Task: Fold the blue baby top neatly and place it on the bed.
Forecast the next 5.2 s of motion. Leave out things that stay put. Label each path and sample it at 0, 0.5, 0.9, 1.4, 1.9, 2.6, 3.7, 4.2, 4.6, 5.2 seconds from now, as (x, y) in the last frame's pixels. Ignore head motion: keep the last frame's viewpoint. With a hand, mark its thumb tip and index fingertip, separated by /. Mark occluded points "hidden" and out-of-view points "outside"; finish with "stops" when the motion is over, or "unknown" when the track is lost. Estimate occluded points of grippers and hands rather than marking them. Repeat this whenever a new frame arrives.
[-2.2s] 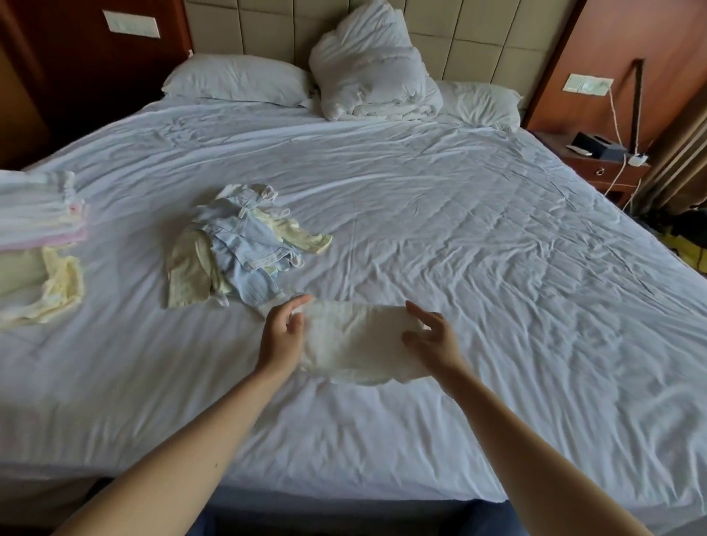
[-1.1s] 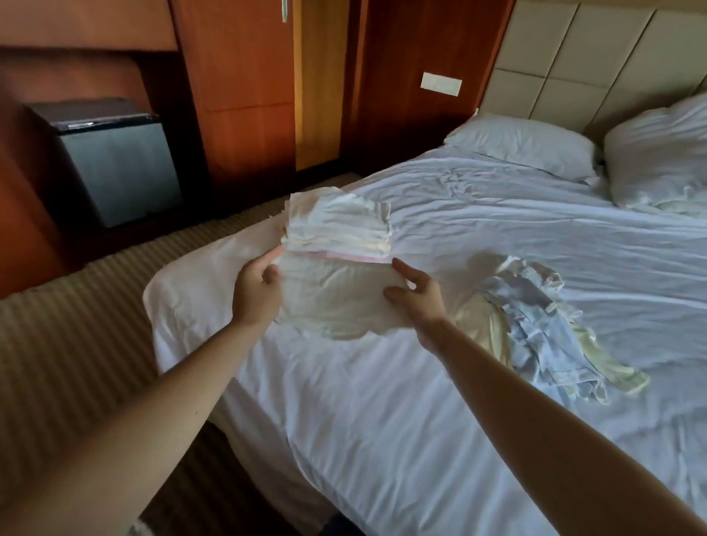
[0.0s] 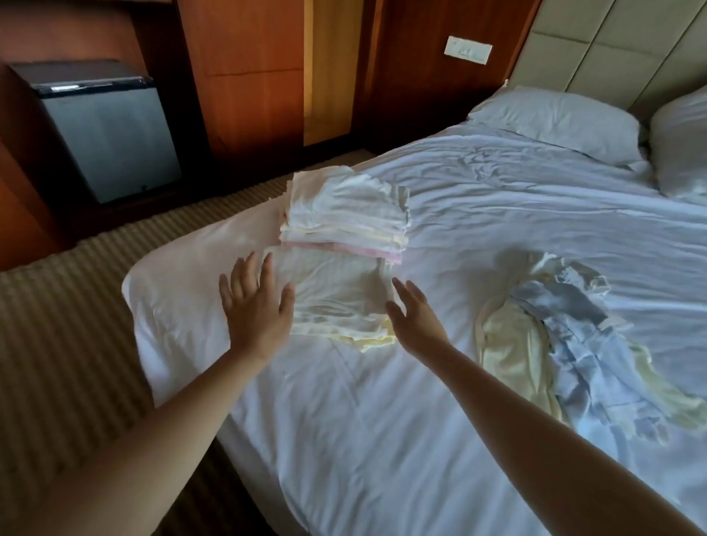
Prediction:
light blue baby top with bear print: (585, 359) (585, 359) (585, 359) (590, 365) outside outside outside outside outside outside
left hand: (286, 286)/(270, 260) (517, 402)/(515, 364) (608, 391)/(613, 359) (574, 363)/(591, 312) outside outside outside outside outside outside
right hand: (388, 302)/(394, 277) (594, 440)/(573, 398) (660, 423)/(653, 382) (626, 369)/(610, 352) outside outside outside outside outside outside

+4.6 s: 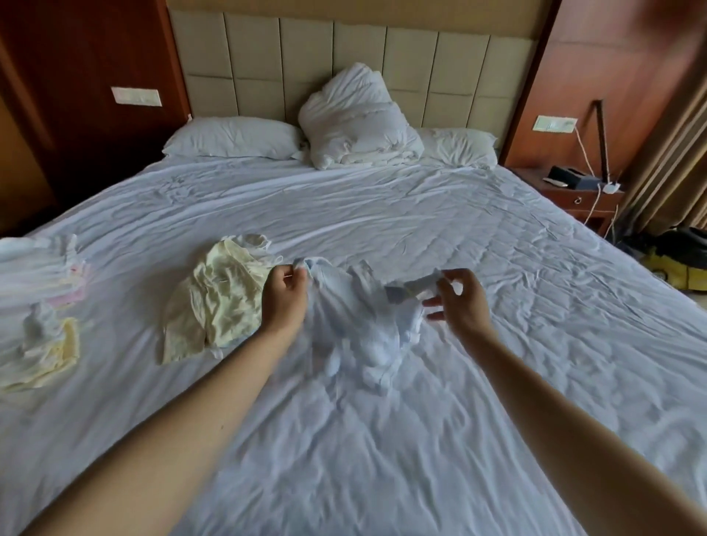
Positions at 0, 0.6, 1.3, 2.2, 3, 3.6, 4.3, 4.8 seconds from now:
light blue baby top with bear print: (359, 320) (364, 375) (362, 371) (352, 373) (351, 368) (367, 296) (364, 408) (360, 384)
left hand: (306, 261)/(304, 275) (287, 364)/(295, 345) (290, 404)/(294, 363) (274, 382)/(270, 387) (309, 339)/(304, 343) (302, 201)/(294, 208) (304, 309)/(289, 319) (319, 326)/(313, 328)
right hand: (441, 280)/(442, 278) (428, 365)/(423, 360) (395, 404)/(366, 395) (388, 402)/(376, 404) (383, 337)/(385, 333) (440, 212)/(442, 217) (404, 309)/(410, 310) (392, 312)/(395, 316)

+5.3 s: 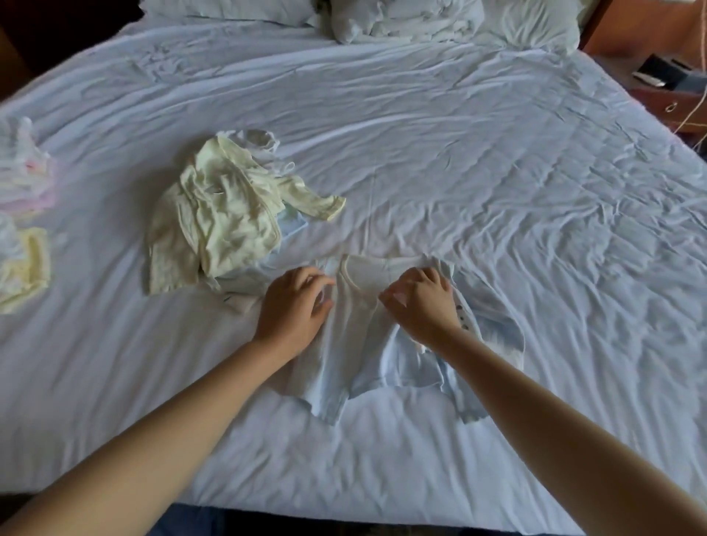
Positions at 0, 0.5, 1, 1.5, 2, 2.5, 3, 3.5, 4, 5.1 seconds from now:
light blue baby top with bear print: (370, 332) (374, 333) (381, 322) (382, 332) (384, 340) (379, 345) (373, 341) (372, 333) (369, 336) (385, 331)
left hand: (328, 301)/(328, 286) (317, 417)/(332, 350) (352, 365)/(348, 353) (338, 408)/(327, 378) (301, 388)/(296, 386) (310, 405)/(290, 407) (342, 268)/(341, 260) (343, 249)/(330, 260) (331, 263)/(344, 265) (372, 312)/(371, 287)
right hand: (382, 291)/(386, 293) (372, 299)/(375, 304) (382, 257)/(389, 266) (393, 329)/(387, 319) (365, 393)/(364, 358) (375, 391)/(371, 389) (390, 269)/(378, 260) (385, 261)/(379, 257) (357, 273)/(359, 275) (416, 298)/(409, 283)

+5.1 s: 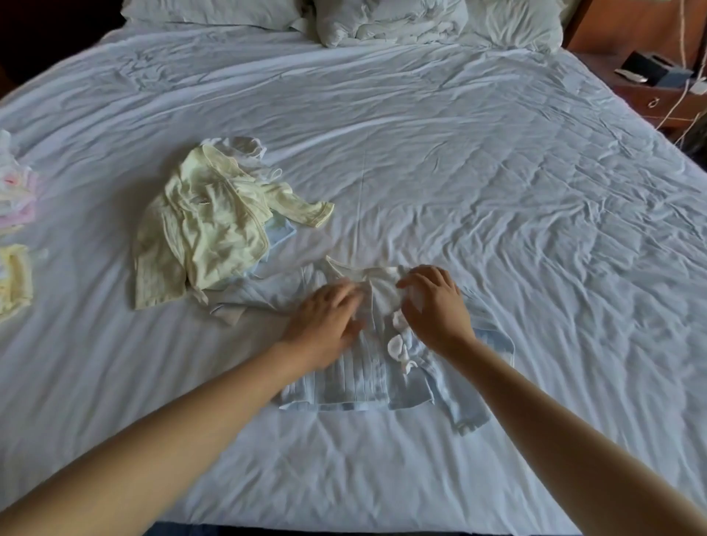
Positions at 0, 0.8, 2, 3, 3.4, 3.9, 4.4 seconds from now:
left hand: (362, 319)/(361, 294) (376, 391)/(369, 323) (372, 339)/(350, 317) (405, 265)/(391, 272) (423, 279)/(395, 271) (416, 276)/(410, 265) (380, 394)/(379, 374)
right hand: (405, 304)/(398, 288) (396, 357)/(413, 346) (411, 311)/(400, 298) (443, 279)/(454, 287) (443, 285)/(450, 289) (456, 285)/(457, 270) (413, 410)/(417, 381)

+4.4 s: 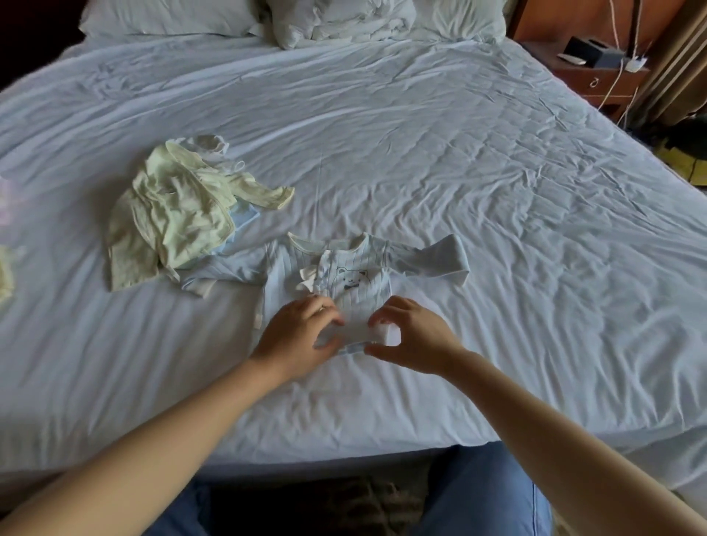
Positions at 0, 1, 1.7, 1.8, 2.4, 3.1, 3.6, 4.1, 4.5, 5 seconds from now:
light blue baby top with bear print: (329, 287) (332, 288) (331, 294) (331, 295) (329, 296) (326, 304) (327, 301) (330, 301) (319, 302) (310, 300)
left hand: (337, 338)/(336, 324) (359, 316)/(352, 320) (434, 285)/(421, 258) (440, 283)/(426, 260) (418, 275)/(412, 245) (320, 230)/(333, 241) (294, 258)/(289, 227) (323, 278)/(313, 249) (267, 282)/(280, 274) (189, 315)/(203, 305)
right hand: (365, 348)/(369, 326) (411, 323)/(399, 317) (488, 267)/(471, 258) (492, 282)/(473, 279) (470, 274)/(473, 273) (329, 227)/(325, 236) (355, 269)/(347, 257) (344, 278)/(346, 252) (335, 261)/(330, 262) (209, 271)/(212, 251)

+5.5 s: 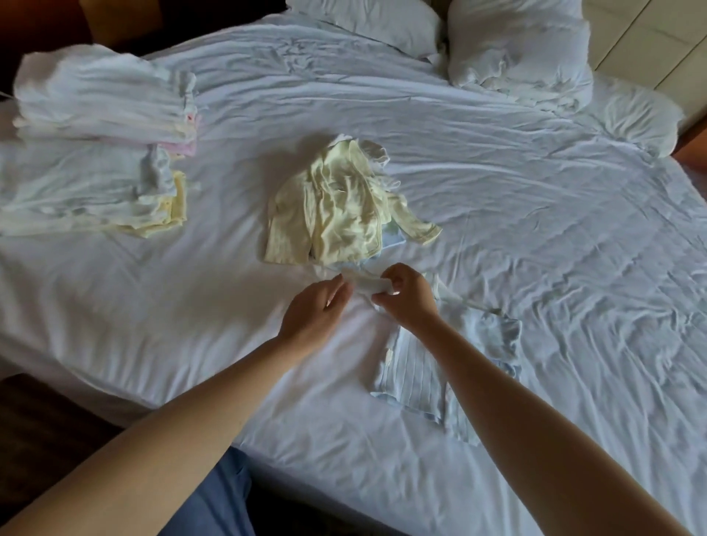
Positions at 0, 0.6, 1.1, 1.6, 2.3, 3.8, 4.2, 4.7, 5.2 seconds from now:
light blue baby top with bear print: (447, 359) (457, 365) (459, 364) (452, 368) (444, 363) (474, 385) (466, 375) (455, 372) (458, 373)
left hand: (351, 283)/(351, 287) (418, 272)/(422, 247) (457, 327)/(458, 313) (468, 327)/(465, 309) (428, 294)/(425, 265) (419, 368)/(417, 378) (464, 378)/(461, 342) (430, 351)/(419, 315) (414, 357)/(434, 341)
right hand: (376, 298)/(379, 283) (455, 254)/(460, 260) (527, 321)/(533, 304) (490, 323)/(487, 303) (486, 335)/(503, 299) (530, 417)/(515, 400) (486, 374)/(480, 343) (497, 380)/(516, 346) (509, 389)/(500, 356)

